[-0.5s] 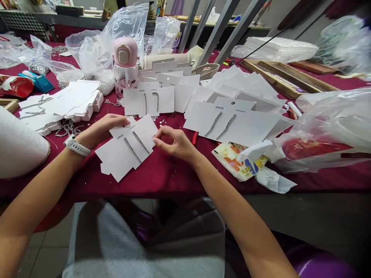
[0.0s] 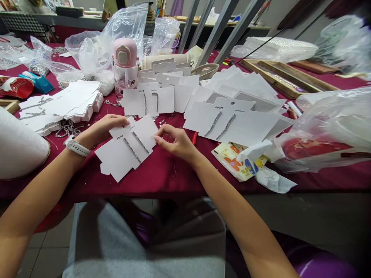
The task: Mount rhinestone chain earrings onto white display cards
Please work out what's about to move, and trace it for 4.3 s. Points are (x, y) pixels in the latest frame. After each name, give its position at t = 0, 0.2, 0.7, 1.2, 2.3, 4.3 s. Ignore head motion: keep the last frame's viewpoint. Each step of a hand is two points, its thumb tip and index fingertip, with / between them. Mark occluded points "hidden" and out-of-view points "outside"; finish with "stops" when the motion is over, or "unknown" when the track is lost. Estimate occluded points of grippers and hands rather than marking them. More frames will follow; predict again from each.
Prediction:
right hand: (155, 139)/(158, 141) (153, 141)/(157, 144) (156, 140)/(159, 142) (157, 141)/(161, 143) (155, 138)/(153, 131) (152, 149)/(155, 154)

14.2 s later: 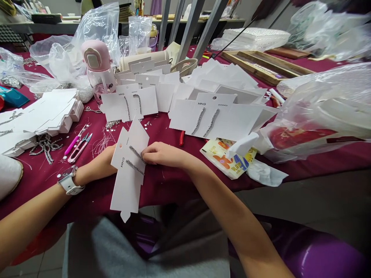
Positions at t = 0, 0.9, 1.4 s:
white display card with rhinestone earrings: (131, 166) (155, 172) (136, 165)
left hand: (130, 158)/(131, 163) (138, 164)/(141, 168) (135, 164)/(137, 167)

